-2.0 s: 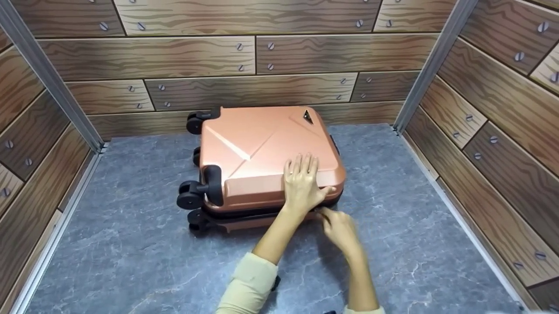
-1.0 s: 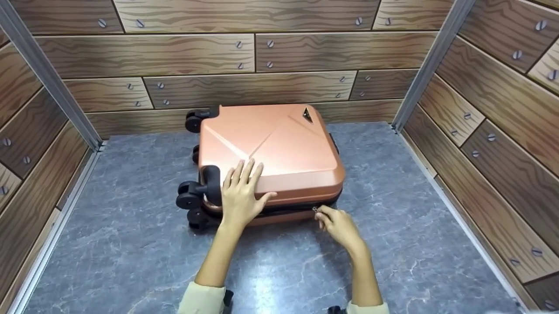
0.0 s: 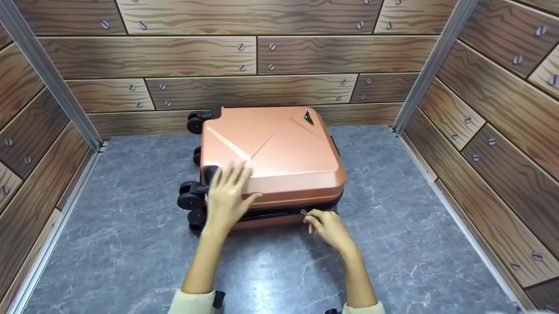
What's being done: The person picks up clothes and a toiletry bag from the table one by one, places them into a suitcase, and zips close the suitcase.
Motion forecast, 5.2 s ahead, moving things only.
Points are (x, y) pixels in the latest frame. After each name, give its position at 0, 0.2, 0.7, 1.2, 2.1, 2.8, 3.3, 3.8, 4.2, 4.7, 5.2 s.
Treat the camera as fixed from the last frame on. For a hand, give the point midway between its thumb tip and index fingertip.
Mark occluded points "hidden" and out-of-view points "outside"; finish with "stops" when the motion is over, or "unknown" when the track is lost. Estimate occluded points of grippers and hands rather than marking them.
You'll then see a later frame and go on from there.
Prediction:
silver zipper pull: (305, 213) (304, 213) (303, 212) (287, 214) (270, 216) (261, 218) stops
left hand: (267, 186) (259, 187) (259, 186) (260, 186) (260, 186) (259, 188) (259, 188) (259, 188) (260, 194) (279, 222) (270, 229)
right hand: (313, 222) (312, 223) (310, 222) (295, 225) (278, 226) (272, 227) (298, 189) (293, 180) stops

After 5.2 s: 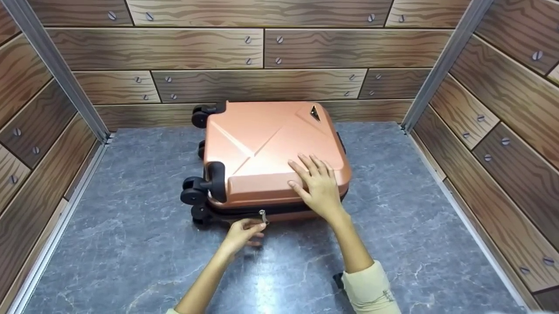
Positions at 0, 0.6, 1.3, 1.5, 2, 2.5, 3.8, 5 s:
silver zipper pull: (264, 216) (263, 216) (260, 215) (260, 215) (257, 215) (232, 218) (219, 216) (210, 213)
left hand: (273, 225) (280, 226) (273, 224) (271, 224) (266, 223) (242, 224) (229, 223) (218, 219)

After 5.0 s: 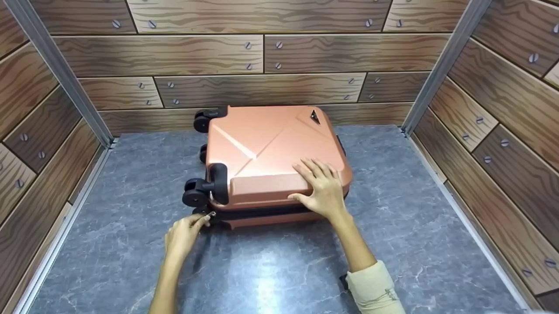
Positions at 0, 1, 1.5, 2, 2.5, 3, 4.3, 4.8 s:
silver zipper pull: (211, 215) (229, 231) (234, 228) (238, 233) stops
left hand: (219, 222) (239, 239) (243, 238) (208, 199) (263, 175) (276, 180) (250, 152) (248, 153)
right hand: (299, 185) (313, 185) (316, 181) (315, 182) (298, 185) (307, 182) (298, 185) (285, 195)

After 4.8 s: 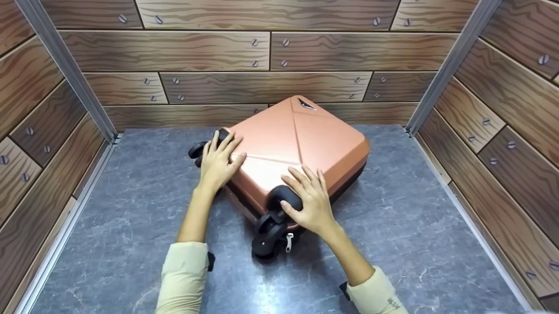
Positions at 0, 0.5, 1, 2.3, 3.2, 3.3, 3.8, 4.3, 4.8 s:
left hand: (254, 150) (263, 158) (276, 163) (280, 160) (275, 165) (275, 164) (269, 157) (269, 157) (273, 163)
right hand: (291, 193) (313, 192) (337, 185) (337, 184) (338, 173) (337, 172) (331, 165) (355, 187) (353, 203)

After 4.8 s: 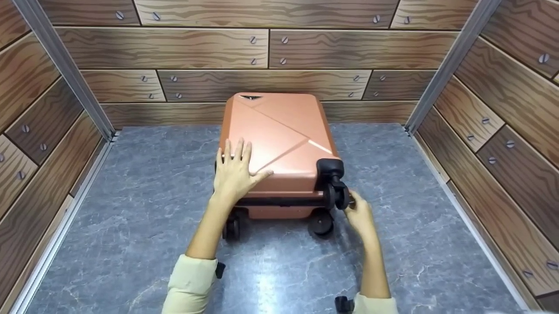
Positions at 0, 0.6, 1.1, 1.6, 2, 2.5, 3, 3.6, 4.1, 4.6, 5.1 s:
silver zipper pull: hidden hidden hidden hidden (316, 206) (315, 206) (314, 206) (309, 207) (304, 206) stops
left hand: (271, 162) (299, 172) (299, 168) (299, 167) (300, 168) (292, 170) (270, 169) stops
right hand: (351, 202) (350, 206) (352, 210) (342, 215) (326, 215) (324, 217) (321, 217) (317, 218) (311, 218) stops

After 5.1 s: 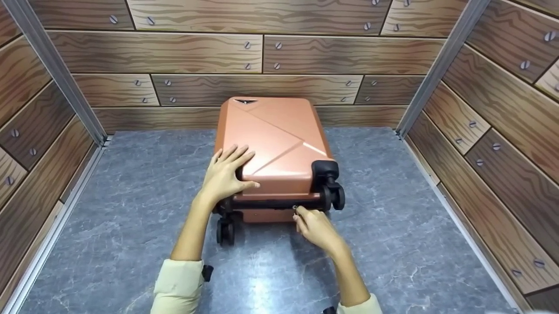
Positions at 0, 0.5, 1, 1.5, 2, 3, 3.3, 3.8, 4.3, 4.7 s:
silver zipper pull: (295, 209) (289, 209) (285, 209) (265, 210) stops
right hand: (303, 220) (298, 220) (293, 220) (275, 221) (276, 220) (284, 182) stops

